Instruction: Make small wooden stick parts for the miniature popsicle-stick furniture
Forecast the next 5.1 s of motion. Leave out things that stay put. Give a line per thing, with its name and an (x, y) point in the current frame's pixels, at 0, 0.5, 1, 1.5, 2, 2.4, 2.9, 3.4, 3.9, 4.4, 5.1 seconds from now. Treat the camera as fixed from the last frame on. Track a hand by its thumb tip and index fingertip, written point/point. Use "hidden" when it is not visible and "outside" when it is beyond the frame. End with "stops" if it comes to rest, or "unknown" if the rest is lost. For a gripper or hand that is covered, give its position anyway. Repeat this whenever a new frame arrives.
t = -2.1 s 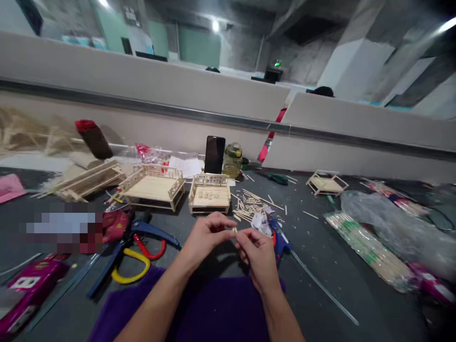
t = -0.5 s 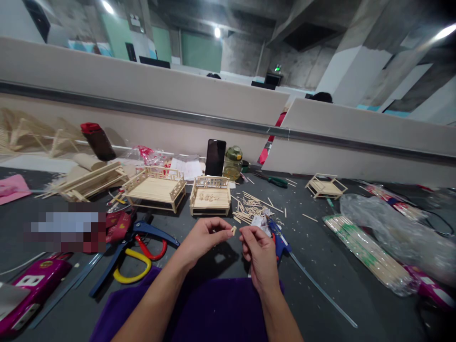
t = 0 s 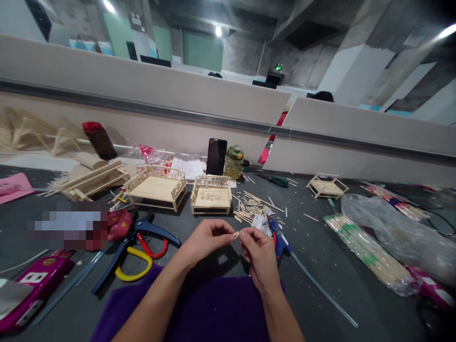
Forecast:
blue hot glue gun: (281, 242) (281, 242) (281, 242) (277, 235) (279, 239) (281, 237) (285, 241) (288, 241) (292, 240) (319, 240) (262, 237)
small glued wooden stick part: (237, 234) (236, 234) (235, 232) (224, 220) (235, 225) (260, 216) hidden hidden hidden (246, 217) (220, 212)
crumpled white tissue: (261, 224) (261, 224) (261, 224) (261, 224) (261, 224) (261, 224) (264, 229) (267, 233) (270, 230) (265, 228) (265, 228)
left hand: (238, 238)/(236, 238) (240, 236)/(237, 233) (238, 233)/(235, 233) (227, 221)/(224, 221) (237, 225)/(234, 225) (263, 218)/(258, 217) (261, 221)/(257, 218) (266, 226)/(262, 225) (268, 231)/(264, 230) (250, 221)/(247, 219) (222, 214)/(219, 214)
right hand: (241, 231)/(239, 236) (241, 231)/(239, 235) (244, 230)/(241, 233) (272, 246)/(272, 256) (271, 246)/(276, 250) (273, 244)/(277, 249) (273, 245)/(278, 257) (274, 246)/(280, 259) (282, 243)/(277, 244) (291, 246)/(284, 237) (251, 250)/(242, 253)

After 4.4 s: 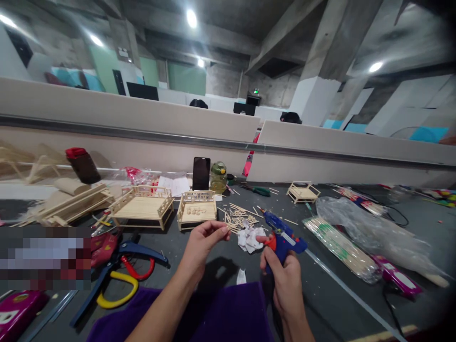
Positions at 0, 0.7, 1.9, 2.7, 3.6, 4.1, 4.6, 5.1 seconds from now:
blue hot glue gun: (284, 237) (239, 242) (239, 242) (248, 239) (253, 236) (257, 245) stops
small glued wooden stick part: (227, 226) (205, 224) (207, 225) (208, 225) (201, 225) (199, 225) (201, 227) (203, 227)
tiny cut wooden stick: (204, 255) (204, 255) (204, 255) (204, 255) (204, 255) (203, 256) (209, 242) (207, 239)
left hand: (230, 229)/(228, 228) (206, 226)/(204, 226) (207, 227)/(206, 227) (206, 226)/(206, 227) (202, 227)/(200, 226) (199, 226)/(198, 225) (201, 228)/(200, 228) (203, 228)/(202, 229)
right hand: (267, 248)/(263, 241) (233, 256)/(226, 261) (233, 256)/(228, 256) (247, 247)/(237, 254) (252, 247)/(254, 256) (208, 254)/(206, 258) (212, 245)/(206, 245) (208, 240)/(206, 241)

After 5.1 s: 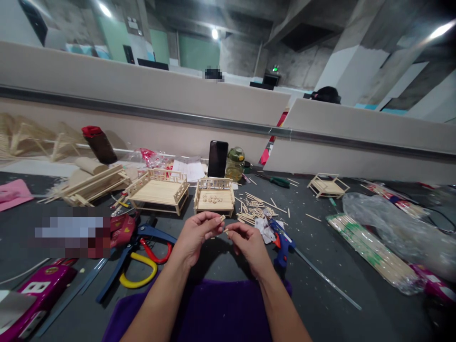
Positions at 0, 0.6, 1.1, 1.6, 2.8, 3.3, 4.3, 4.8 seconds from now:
tiny cut wooden stick: (226, 230) (228, 233) (225, 237) (234, 228) (225, 220) stops
right hand: (228, 231)/(225, 231) (228, 234)/(227, 236) (228, 240)/(222, 241) (238, 228)/(232, 229) (230, 221)/(227, 221) stops

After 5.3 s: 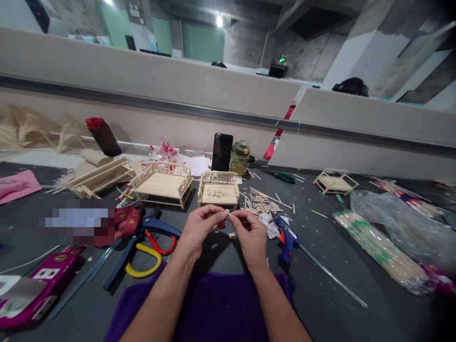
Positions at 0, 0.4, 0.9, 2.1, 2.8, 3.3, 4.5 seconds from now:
small glued wooden stick part: (227, 212) (227, 212) (228, 213) (228, 219) (227, 217) (228, 215) (235, 217)
right hand: (232, 216)/(230, 216) (232, 216)/(231, 218) (233, 216)/(230, 218) (234, 216)/(231, 222) (247, 211)/(241, 217) (291, 251)/(292, 267) (235, 223)/(235, 226)

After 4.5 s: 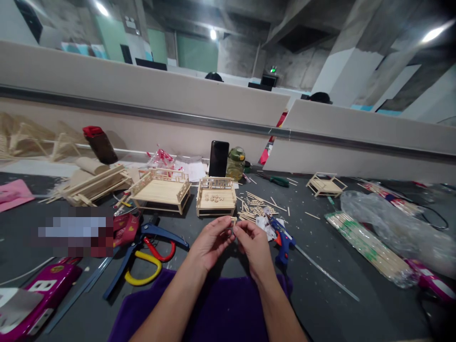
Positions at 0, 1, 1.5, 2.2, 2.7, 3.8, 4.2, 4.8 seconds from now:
small glued wooden stick part: (234, 220) (236, 221) (236, 221) (236, 222) (237, 222) (236, 222) (234, 237) (220, 245)
left hand: (232, 220)/(229, 220) (237, 224)/(234, 221) (238, 223)/(234, 221) (237, 224)/(235, 222) (238, 225)/(235, 223) (235, 222)/(233, 219) (236, 235)/(235, 233) (211, 241)/(217, 243)
right hand: (234, 226)/(234, 229) (238, 225)/(237, 231) (237, 226)/(237, 231) (238, 226)/(238, 231) (239, 226)/(239, 232) (286, 247)/(289, 259) (264, 239)/(260, 244) (286, 256)/(280, 258)

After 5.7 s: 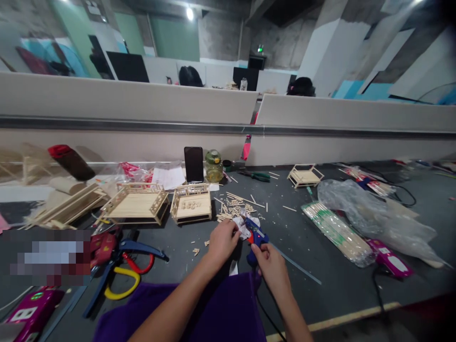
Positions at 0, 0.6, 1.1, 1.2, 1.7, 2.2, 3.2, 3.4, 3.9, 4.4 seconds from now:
blue hot glue gun: (256, 237) (267, 233) (286, 230) (279, 233) (235, 241) (226, 244) (225, 249) stops
left hand: (240, 232)/(240, 234) (236, 231)/(238, 234) (223, 228)/(225, 229) (202, 232)/(205, 233) (191, 253)/(195, 254) (193, 252)/(196, 255) (195, 242)/(194, 241) (195, 242)/(192, 241) (194, 245)/(193, 243) (192, 246)/(192, 244)
right hand: (254, 244)/(257, 251) (267, 240)/(268, 246) (279, 242)/(276, 236) (270, 245)/(267, 235) (231, 251)/(227, 247) (224, 254)/(221, 256) (224, 260)/(219, 259) (227, 258)/(221, 257) (226, 258)/(220, 259) (225, 260)/(221, 262)

